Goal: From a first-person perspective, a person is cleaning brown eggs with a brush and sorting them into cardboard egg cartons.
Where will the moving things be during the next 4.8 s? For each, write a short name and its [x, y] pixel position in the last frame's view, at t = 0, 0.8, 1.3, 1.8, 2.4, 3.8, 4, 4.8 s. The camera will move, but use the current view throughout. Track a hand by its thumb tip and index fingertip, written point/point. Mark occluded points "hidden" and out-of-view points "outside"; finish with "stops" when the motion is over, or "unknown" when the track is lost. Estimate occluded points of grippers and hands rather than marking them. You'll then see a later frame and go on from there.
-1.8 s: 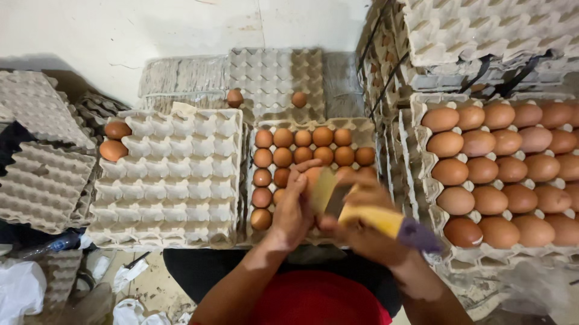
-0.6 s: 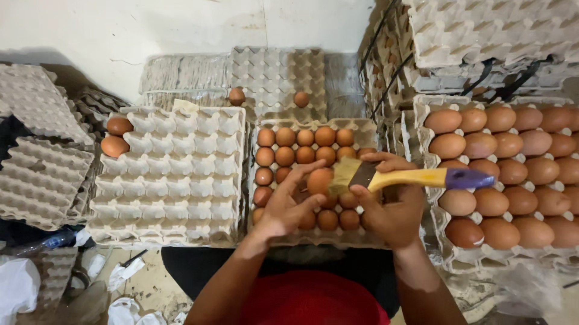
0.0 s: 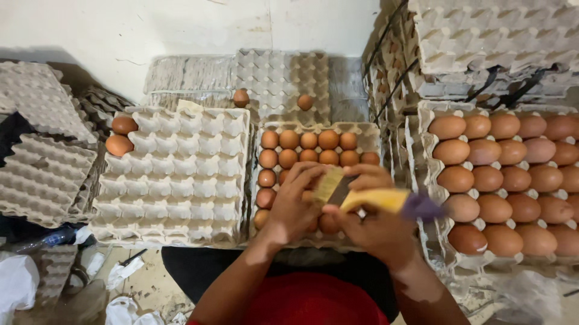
paintbrush with yellow and purple handle: [375, 199] [405, 187] [400, 194] [405, 195] [386, 208] [404, 178] [394, 183] [433, 200]
brown egg: [316, 183] [323, 183] [316, 173] [319, 185] [319, 180] [323, 182] [323, 184] [333, 177]
left hand: [326, 201]/[328, 169] [331, 201]/[322, 166] [312, 177]/[311, 158] [311, 173]/[323, 155] [310, 175]/[316, 164] [326, 195]/[316, 158] [327, 202]/[321, 167] [340, 192]/[334, 158]
right hand: [323, 207]/[352, 206] [349, 191]/[383, 181] [340, 195]/[379, 188] [356, 187]/[386, 187] [336, 209]/[366, 215] [356, 180]/[386, 175] [339, 192]/[375, 181] [377, 189]/[414, 190]

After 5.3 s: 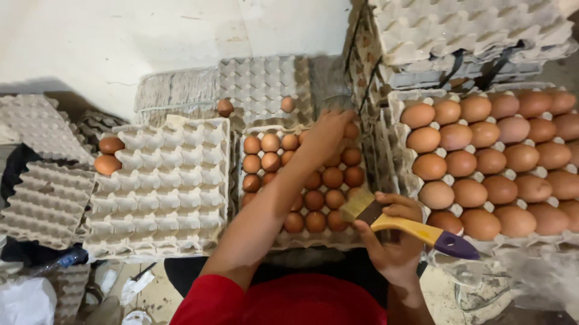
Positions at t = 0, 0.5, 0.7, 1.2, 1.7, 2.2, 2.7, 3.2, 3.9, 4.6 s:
paintbrush with yellow and purple handle: [404, 226] [400, 232] [394, 233] [354, 228] [372, 239] [378, 248] [459, 286] [420, 254] [391, 235] [376, 235]
cardboard egg tray: [466, 23] [466, 23] [466, 23] [466, 23] [466, 2] outside [344, 114] [304, 168] [304, 180] [300, 177]
left hand: [345, 139]/[354, 120] [352, 141]/[351, 143] [350, 143]/[366, 128] [332, 152]/[333, 140] [396, 20]/[393, 30] [381, 2]/outside [218, 189]/[225, 179] [211, 230]/[215, 227] [238, 236]/[237, 232] [327, 244]/[316, 191]
right hand: [359, 221]/[386, 214] [355, 230]/[381, 221] [352, 234]/[376, 222] [319, 236]/[338, 220] [337, 248]/[354, 236] [342, 252]/[360, 239] [391, 260]/[420, 234] [395, 272]/[413, 232] [382, 246]/[389, 229] [366, 247]/[382, 221]

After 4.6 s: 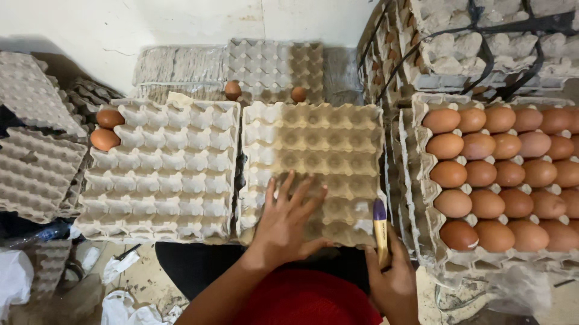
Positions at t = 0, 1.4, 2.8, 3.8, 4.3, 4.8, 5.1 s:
paintbrush with yellow and purple handle: [381, 237] [359, 151] [372, 213] [395, 196] [363, 220] [361, 212] [358, 215]
brown egg: [105, 139] [105, 139] [88, 131] [287, 183] [309, 182] [300, 180] [297, 175]
left hand: [335, 243]/[328, 188] [316, 225]/[315, 193] [102, 130]/[78, 129] [281, 181]/[307, 169] [304, 178]/[319, 172] [301, 180]/[313, 164] [298, 180]/[308, 164]
right hand: [371, 248]/[388, 223] [356, 167]/[367, 140] [355, 239]/[375, 199] [357, 219]/[379, 181] [322, 235]/[341, 209] [305, 234]/[334, 205] [316, 224]/[338, 200]

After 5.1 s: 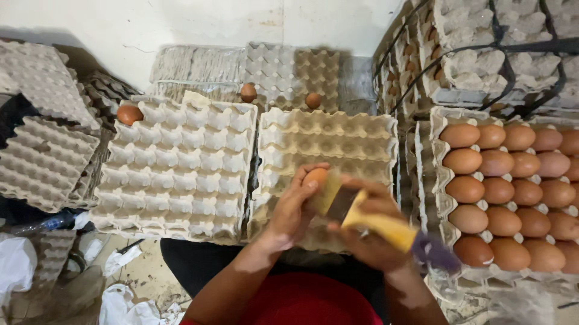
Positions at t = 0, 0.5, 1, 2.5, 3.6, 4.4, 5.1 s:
paintbrush with yellow and purple handle: [378, 223] [373, 228] [375, 227] [378, 215] [371, 229] [382, 227] [421, 206]
left hand: [315, 185]/[324, 170] [303, 173]/[325, 170] [310, 180]/[326, 166] [305, 176]/[324, 168] [306, 176]/[314, 164] [311, 183]/[321, 170] [309, 199]/[306, 171]
right hand: [334, 229]/[359, 208] [330, 238]/[350, 214] [322, 236]/[350, 218] [333, 221]/[361, 199] [320, 230]/[352, 218] [336, 238]/[357, 212] [370, 200]/[406, 196]

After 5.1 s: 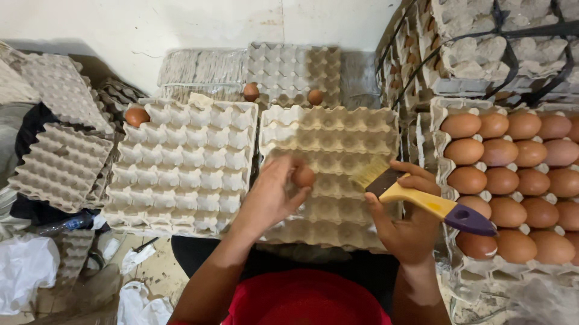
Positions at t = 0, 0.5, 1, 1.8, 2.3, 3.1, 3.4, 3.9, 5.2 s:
paintbrush with yellow and purple handle: [418, 197] [399, 199] [386, 206] [393, 207] [367, 221] [399, 201] [377, 209] [423, 178] [380, 218]
darker brown egg: [137, 116] [137, 116] [132, 117] [257, 159] [283, 165] [318, 173] [317, 174] [316, 175] [302, 176]
left hand: [308, 194]/[305, 166] [306, 197]/[303, 174] [147, 122]/[117, 106] [260, 163]/[265, 143] [297, 168]/[316, 157] [316, 192]/[322, 156] [314, 198]/[327, 162] [326, 193]/[320, 160] [309, 173]/[329, 167]
right hand: [366, 193]/[402, 188] [353, 201]/[385, 192] [351, 213]/[374, 197] [339, 207]/[373, 191] [320, 228]/[339, 210] [333, 218]/[370, 195] [324, 214]/[357, 199] [362, 181]/[399, 170] [332, 228]/[356, 184]

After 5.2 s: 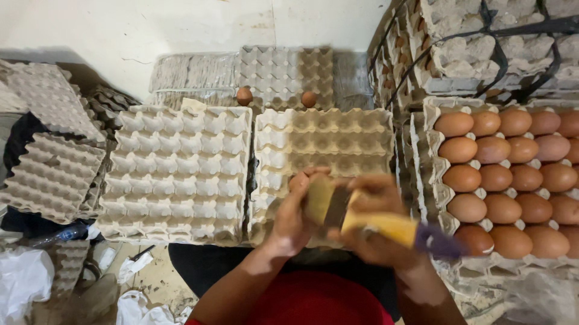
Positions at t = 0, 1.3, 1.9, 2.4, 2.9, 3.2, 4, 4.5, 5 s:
paintbrush with yellow and purple handle: [378, 222] [382, 207] [373, 229] [399, 225] [412, 201] [417, 200] [386, 199] [385, 204] [379, 207]
darker brown egg: [299, 183] hidden hidden [314, 181] [299, 178] [288, 184] [277, 165] stops
left hand: [306, 178]/[326, 172] [319, 206]/[322, 174] [304, 181]/[322, 169] [309, 185]/[311, 169] [296, 180]/[292, 163] [301, 196]/[285, 167] [281, 175]/[279, 159] [232, 174]/[222, 158] [121, 189]/[105, 191]
right hand: [331, 234]/[353, 189] [331, 217]/[352, 202] [328, 243]/[347, 218] [349, 194]/[381, 187] [365, 183]/[398, 172] [364, 192]/[399, 185] [353, 202]/[373, 208] [352, 208]/[373, 193] [350, 210]/[369, 195]

